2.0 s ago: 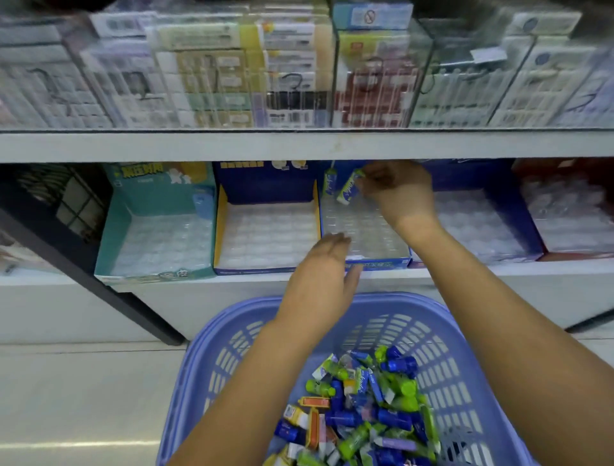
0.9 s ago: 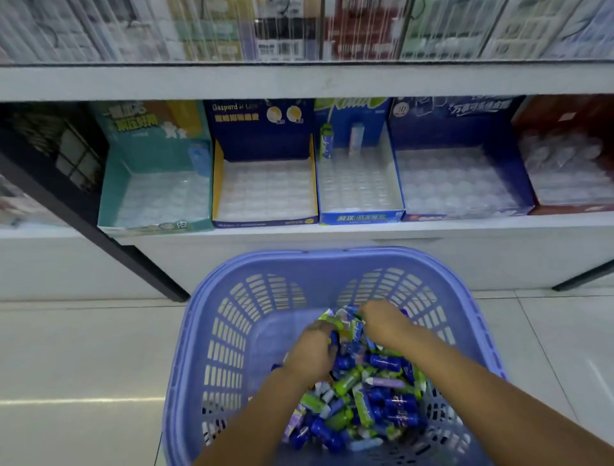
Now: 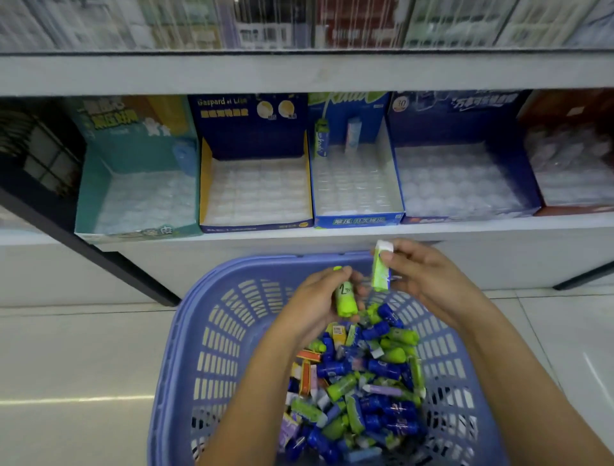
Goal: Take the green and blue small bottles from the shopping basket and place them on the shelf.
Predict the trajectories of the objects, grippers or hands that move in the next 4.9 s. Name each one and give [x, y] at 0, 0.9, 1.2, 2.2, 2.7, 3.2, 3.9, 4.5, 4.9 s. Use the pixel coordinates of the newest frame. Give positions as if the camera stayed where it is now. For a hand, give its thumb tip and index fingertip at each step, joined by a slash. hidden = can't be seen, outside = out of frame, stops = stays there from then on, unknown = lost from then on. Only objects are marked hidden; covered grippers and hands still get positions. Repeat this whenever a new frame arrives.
green and blue eraser pack: [382, 266] [323, 137] [323, 140] [323, 150] stops
small green bottle: [344, 294] [296, 200] [292, 199] [420, 165] [400, 139] stops
small green bottle: hidden hidden hidden hidden hidden hidden hidden [449, 233] [425, 135]
small green bottle: hidden hidden hidden hidden hidden hidden hidden [383, 255] [383, 194]
left hand: [350, 270]/[362, 282] [308, 188]/[309, 199] [305, 189]/[312, 197] [418, 176]/[407, 131] [395, 212]/[391, 180] [379, 279]/[385, 269] [355, 379]/[352, 353] [401, 256]/[396, 256] [375, 190]/[385, 204]
right hand: [379, 254]/[372, 254] [328, 131]/[326, 122] [325, 137]/[323, 127] [423, 159]/[423, 154] [397, 135]/[399, 134] [400, 237]/[402, 234] [391, 342]/[388, 331] [432, 218]/[428, 231] [430, 134]/[427, 139]

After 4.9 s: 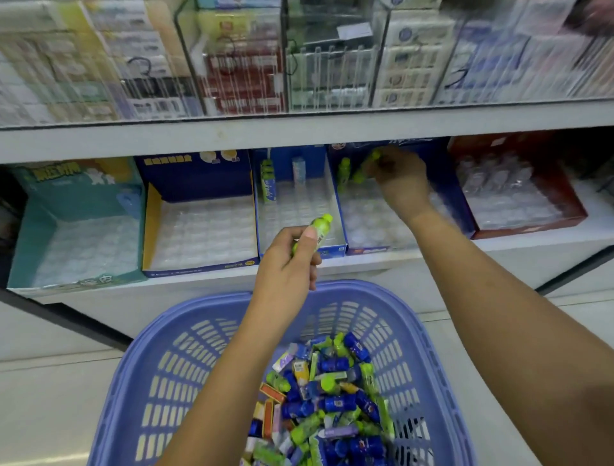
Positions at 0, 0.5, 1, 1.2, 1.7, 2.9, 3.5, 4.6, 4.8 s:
small green bottle: [316, 232] [336, 220] [385, 173] [380, 170] [375, 172] stops
small blue bottle: hidden hidden hidden hidden hidden [336, 329] [410, 174] [392, 170] [392, 170]
small blue bottle: hidden hidden hidden hidden hidden [320, 345] [350, 258] [370, 215] [415, 169]
left hand: [309, 227]/[319, 240] [336, 220]/[339, 220] [383, 237]/[374, 206] [381, 263]/[373, 224] [379, 264]/[372, 222] [330, 348]/[324, 345] [342, 247]/[360, 259] [382, 206]/[373, 215] [402, 239]/[389, 213]
right hand: [369, 168]/[368, 172] [355, 171]/[363, 173] [389, 174]/[396, 160] [380, 171]/[389, 159] [375, 173]/[381, 163] [338, 335]/[336, 333] [406, 167]/[416, 163] [372, 224]/[367, 204] [409, 175]/[418, 150]

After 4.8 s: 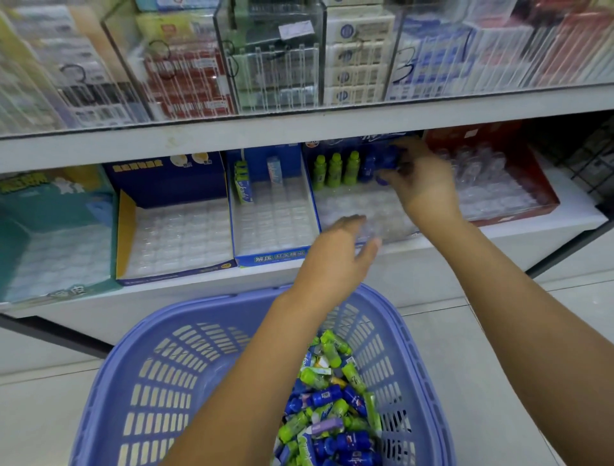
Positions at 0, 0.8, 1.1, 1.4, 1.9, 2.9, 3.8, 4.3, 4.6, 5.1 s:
small blue bottle: hidden hidden hidden hidden [324, 323] [401, 161] stops
small blue bottle: hidden hidden hidden hidden [300, 336] [366, 219] [368, 217] [409, 169] stops
left hand: [376, 235]/[364, 209] [365, 271]/[369, 237] [290, 385]/[303, 373] [288, 410]/[297, 390] [308, 341]/[303, 327] [370, 224]/[367, 212] [370, 220]/[367, 208] [380, 244]/[374, 218] [376, 246]/[373, 218] [311, 347]/[322, 329]
right hand: [382, 171]/[389, 145] [387, 179]/[395, 166] [312, 370]/[314, 362] [324, 396]/[323, 385] [315, 337]/[319, 326] [402, 150]/[407, 141] [366, 220]/[369, 211] [411, 169]/[411, 157] [408, 172]/[419, 151] [332, 350]/[347, 358]

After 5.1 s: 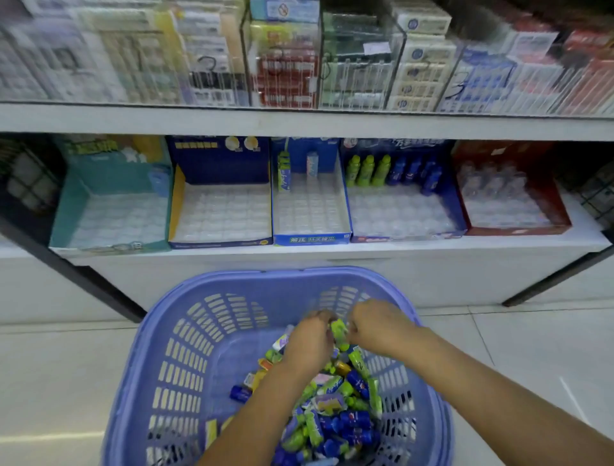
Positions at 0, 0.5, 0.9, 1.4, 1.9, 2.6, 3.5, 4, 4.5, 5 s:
small green bottle: hidden hidden [349, 306] [370, 174] [356, 177] stops
small green bottle: hidden hidden hidden [347, 281] [328, 271] [369, 201] [370, 179] stops
left hand: [327, 327]/[337, 313] [319, 367]/[322, 349] [331, 336]/[323, 331] [358, 276]/[355, 273] [329, 268]/[336, 265] [375, 230]/[364, 199] [382, 263]/[379, 219] [335, 305]/[340, 289] [302, 401]/[299, 391] [314, 331]/[312, 337]
right hand: [348, 330]/[361, 338] [352, 359]/[350, 367] [338, 299]/[326, 289] [364, 176]/[370, 177] [357, 182]/[360, 175] [374, 194]/[374, 191] [369, 181]/[377, 169] [354, 237]/[362, 245] [338, 342]/[345, 326] [327, 320]/[329, 328]

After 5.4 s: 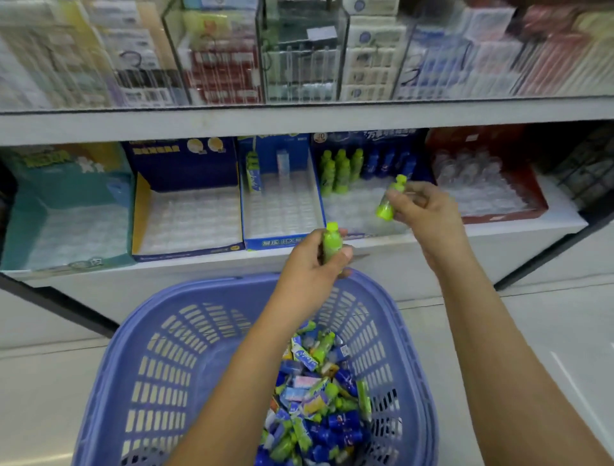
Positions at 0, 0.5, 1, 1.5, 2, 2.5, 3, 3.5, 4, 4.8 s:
small green bottle: [391, 198] [359, 176] stops
small green bottle: [332, 243] [335, 236] [327, 227] [335, 181] [330, 183] [331, 189] stops
small blue bottle: hidden hidden hidden hidden hidden hidden hidden [325, 378] [403, 192] [392, 171]
small blue bottle: hidden hidden hidden hidden hidden hidden hidden hidden [338, 270] [333, 243]
left hand: [347, 245]/[350, 233] [350, 237]/[353, 231] [344, 226]/[343, 212] [323, 247]/[317, 210] [323, 247]/[318, 208] [325, 246]/[320, 208] [295, 428]/[311, 412] [312, 433]/[316, 416] [341, 273]/[342, 265] [336, 245]/[337, 237]
right hand: [388, 192]/[392, 188] [357, 178]/[364, 167] [336, 220]/[336, 215] [332, 180]/[341, 169] [327, 182]/[338, 160] [331, 190]/[340, 179] [348, 432]/[341, 396] [332, 393]/[336, 382] [400, 192]/[400, 189] [389, 176]/[392, 161]

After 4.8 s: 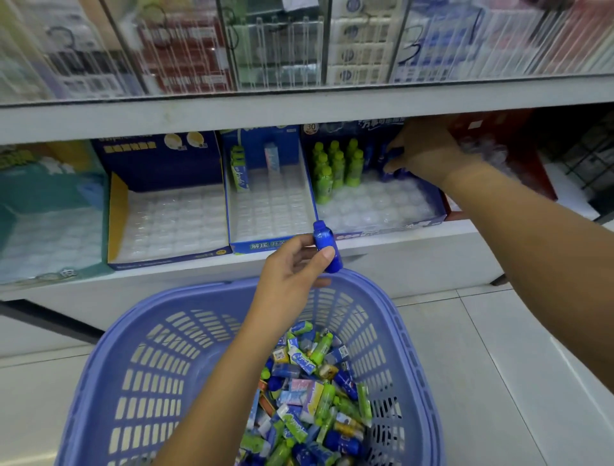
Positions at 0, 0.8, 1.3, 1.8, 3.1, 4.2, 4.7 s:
small blue bottle: [326, 246] [389, 157] [372, 165] stops
small blue bottle: hidden hidden hidden hidden hidden [415, 174] [422, 162]
small blue bottle: hidden hidden hidden hidden [282, 377] [353, 224] [354, 219]
left hand: [329, 248]/[331, 238] [375, 242]/[364, 205] [368, 255]/[366, 211] [293, 380]/[305, 376] [298, 356]/[297, 365] [362, 225]/[356, 211] [364, 222]/[357, 199]
right hand: [386, 169]/[390, 152] [386, 151]/[391, 142] [366, 161]/[371, 145] [326, 379]/[335, 363] [324, 432]/[339, 425] [412, 175]/[420, 158] [355, 193]/[369, 188]

